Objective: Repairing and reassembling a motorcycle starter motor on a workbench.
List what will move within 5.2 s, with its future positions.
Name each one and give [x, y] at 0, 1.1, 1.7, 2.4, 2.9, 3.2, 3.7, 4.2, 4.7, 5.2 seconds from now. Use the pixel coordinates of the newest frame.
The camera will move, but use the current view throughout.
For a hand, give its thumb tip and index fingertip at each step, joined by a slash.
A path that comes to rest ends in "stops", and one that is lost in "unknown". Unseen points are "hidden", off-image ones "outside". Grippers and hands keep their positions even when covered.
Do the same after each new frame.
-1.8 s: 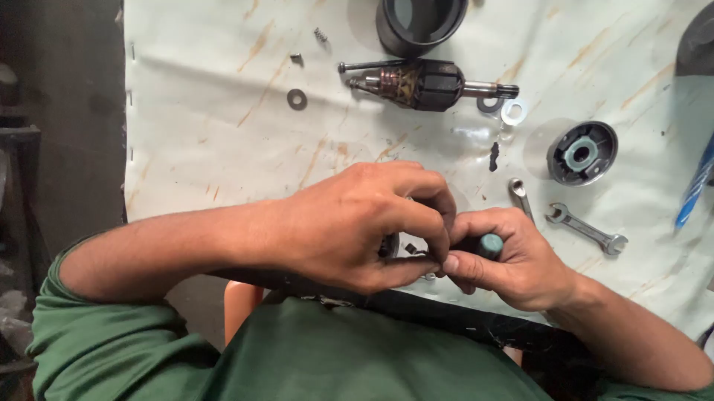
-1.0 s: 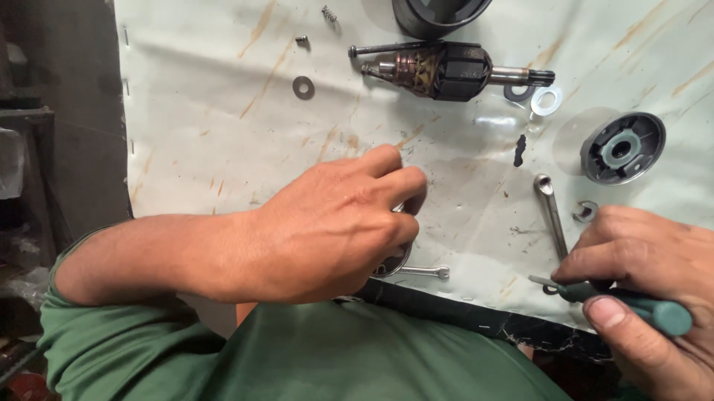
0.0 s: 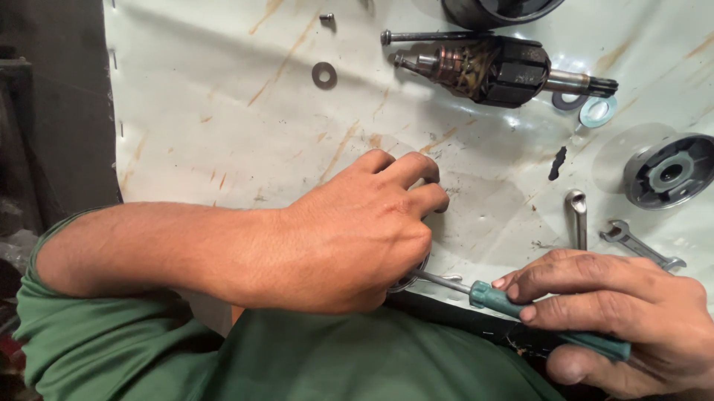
teal-handled screwdriver: [504, 303] [495, 301] [497, 301] [532, 313] [553, 276] [554, 259] [559, 261] [598, 288] [601, 284] [587, 272]
grey motor end housing with brush holder: [411, 267] [413, 268] [410, 268] [434, 262] [466, 233] [472, 235] [469, 241] [477, 259] [472, 253] [474, 247]
left hand: [374, 273]/[375, 254] [385, 271]/[382, 248] [364, 274]/[421, 223] [401, 250]/[471, 225] [443, 244]/[484, 222] [444, 250]/[483, 226] [461, 262]/[471, 233] [475, 272]/[447, 269] [447, 250]/[432, 270] [470, 253]/[458, 257]
right hand: [556, 367]/[533, 313] [538, 366]/[524, 311] [536, 366]/[525, 313] [546, 347]/[557, 332] [574, 313]/[571, 291] [560, 298]/[583, 260] [608, 292]/[593, 270] [601, 326]/[643, 302] [616, 314]/[661, 291] [601, 294]/[637, 271]

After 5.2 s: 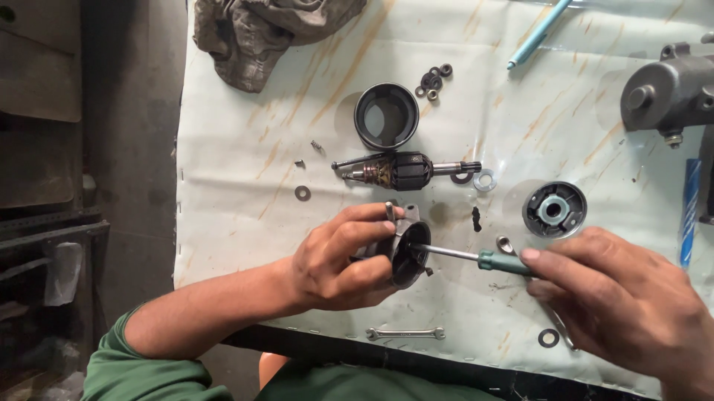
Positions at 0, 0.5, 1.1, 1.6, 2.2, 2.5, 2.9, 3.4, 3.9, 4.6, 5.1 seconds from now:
teal-handled screwdriver: [504, 263] [480, 256] [479, 267] [481, 272] [479, 276] [476, 278] [486, 271] [473, 282] [466, 282] [449, 278] [452, 278]
grey motor end housing with brush holder: [406, 252] [393, 242] [397, 243] [391, 245] [397, 247] [395, 249] [391, 247] [390, 255] [397, 256] [390, 250] [390, 252]
left hand: [413, 261]/[386, 255] [413, 262]/[404, 223] [404, 261]/[410, 228] [403, 277]/[406, 221] [407, 286]/[414, 222] [409, 275]/[403, 224] [407, 279]/[379, 226] [407, 301]/[380, 236] [408, 293]/[406, 235] [394, 271]/[412, 229] [395, 272]/[409, 238]
right hand: [528, 283]/[529, 252] [520, 287]/[495, 260] [514, 309]/[484, 275] [513, 320]/[491, 281] [506, 329]/[489, 278] [496, 334]/[496, 276] [501, 286]/[515, 258] [477, 295]/[483, 268] [468, 286]/[479, 265] [453, 289]/[458, 267] [460, 290]/[457, 260]

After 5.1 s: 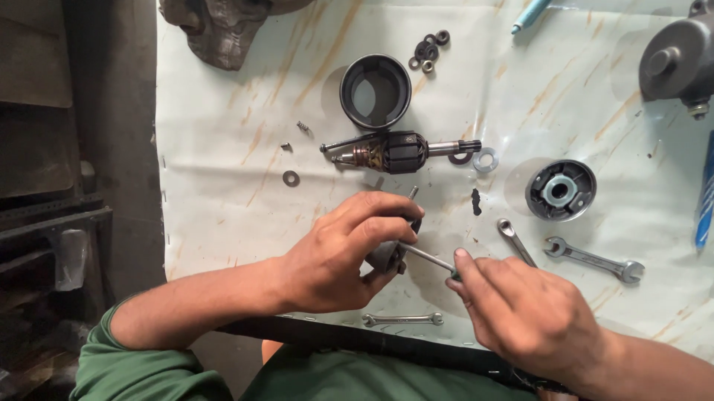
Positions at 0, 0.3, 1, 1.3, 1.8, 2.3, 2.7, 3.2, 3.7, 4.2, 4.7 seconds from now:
teal-handled screwdriver: [455, 272] [433, 258] [420, 254] [445, 270] [424, 251] [438, 264] [449, 273] [450, 285] [524, 241] stops
grey motor end housing with brush holder: [388, 247] [391, 253] [397, 250] [398, 246] [403, 245] [402, 246] [404, 246] [399, 240] [405, 247] [399, 254] [406, 250]
left hand: [395, 267]/[407, 234] [397, 263]/[410, 237] [399, 263]/[409, 248] [397, 263]/[408, 251] [407, 264]/[410, 248] [404, 263]/[408, 255] [415, 272]/[397, 238] [417, 283]/[380, 218] [416, 286]/[401, 235] [416, 295]/[397, 237] [421, 288]/[399, 237]
right hand: [463, 283]/[460, 253] [478, 292]/[445, 257] [469, 301]/[426, 260] [455, 276]/[427, 259] [451, 289]/[429, 260] [451, 282]/[424, 257] [457, 285]/[428, 260] [487, 305]/[461, 279] [437, 276]/[409, 265] [420, 263]/[419, 248] [417, 259]/[434, 239]

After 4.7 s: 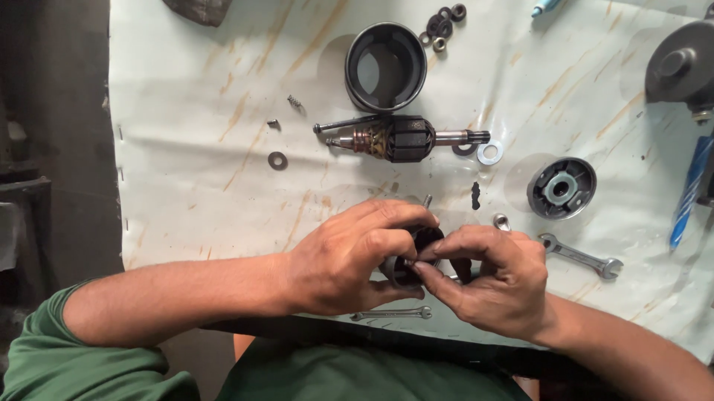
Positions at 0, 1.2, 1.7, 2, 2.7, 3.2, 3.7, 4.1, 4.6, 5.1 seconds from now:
grey motor end housing with brush holder: [411, 255] [411, 251] [410, 252] [418, 260] [425, 259] [423, 259] [413, 253] [422, 261] [420, 255] [427, 252]
left hand: [421, 294]/[408, 243] [425, 295]/[408, 223] [424, 298]/[407, 225] [427, 294]/[413, 242] [416, 296]/[424, 248] [413, 299]/[418, 246] [395, 286]/[407, 238] [413, 278]/[416, 263] [407, 272]/[423, 242] [405, 298]/[406, 273]
right hand: [417, 263]/[438, 243] [430, 253]/[426, 245] [430, 257]/[428, 249] [429, 271]/[431, 254] [420, 268]/[420, 252] [420, 268]/[423, 256] [576, 199]/[613, 166] [525, 196]/[550, 172] [522, 197]/[544, 177] [520, 188]/[550, 175]

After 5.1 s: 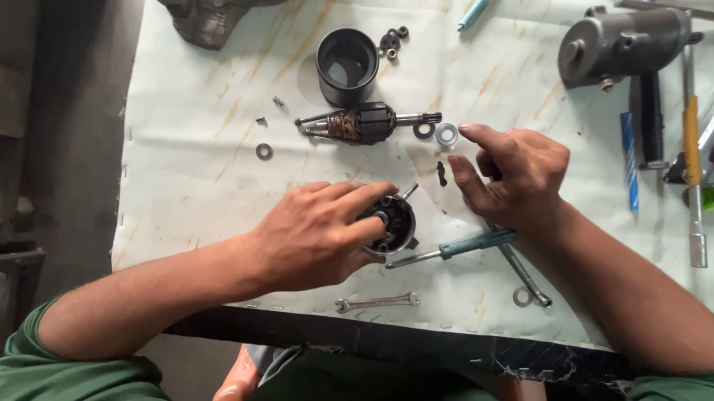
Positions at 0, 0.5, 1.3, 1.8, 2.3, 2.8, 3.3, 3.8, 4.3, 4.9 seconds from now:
grey motor end housing with brush holder: [389, 226] [390, 225] [377, 225] [376, 219] [380, 221] stops
motor armature with copper windings: [368, 124] [368, 124] [368, 124] [368, 124] [368, 124] [368, 124] [368, 124] [368, 124] [379, 121] [380, 132]
small grey flat washer: [264, 151] [264, 151] [264, 151] [264, 151] [264, 151] [264, 151] [264, 151] [285, 159] [310, 169] hidden
left hand: [371, 263]/[366, 233] [378, 263]/[378, 218] [369, 260]/[378, 188] [373, 250]/[374, 182] [379, 258]/[367, 189] [381, 258]/[371, 186] [239, 139]/[236, 121] [247, 147]/[251, 159] [304, 180]/[314, 154] [262, 182]/[273, 146]
right hand: [452, 151]/[465, 128] [458, 151]/[471, 127] [486, 166]/[510, 144] [477, 160]/[499, 133] [479, 160]/[501, 138] [480, 155]/[498, 139] [484, 160]/[494, 142] [465, 161]/[470, 155] [388, 149]/[385, 94] [382, 173]/[366, 108]

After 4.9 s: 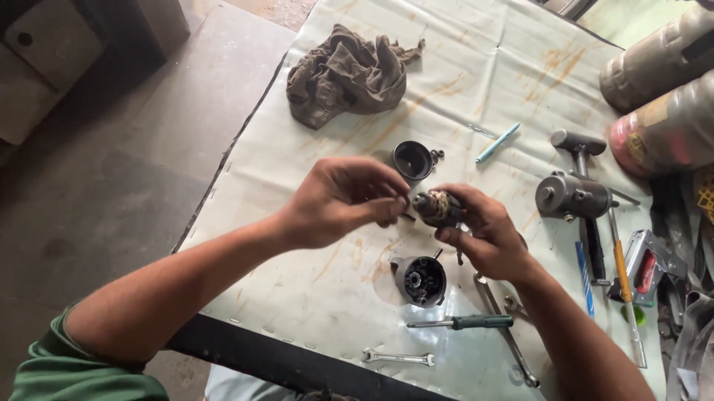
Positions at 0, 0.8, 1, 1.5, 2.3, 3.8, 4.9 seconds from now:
grey motor end housing with brush holder: [422, 280] [422, 280] [422, 280] [422, 280] [422, 280] [420, 265] [434, 273]
motor armature with copper windings: [442, 208] [440, 213] [441, 217] [439, 220] [430, 227] [501, 270] [467, 286]
left hand: [396, 209]/[407, 190] [409, 207]/[429, 181] [411, 216]/[429, 184] [410, 219]/[427, 190] [415, 230]/[428, 191] [408, 291]/[423, 235] [408, 284]/[447, 248]
right hand: [437, 235]/[434, 193] [436, 243]/[430, 199] [438, 246]/[433, 201] [425, 246]/[439, 200] [442, 252]/[417, 211] [482, 287]/[506, 251] [469, 309]/[477, 269]

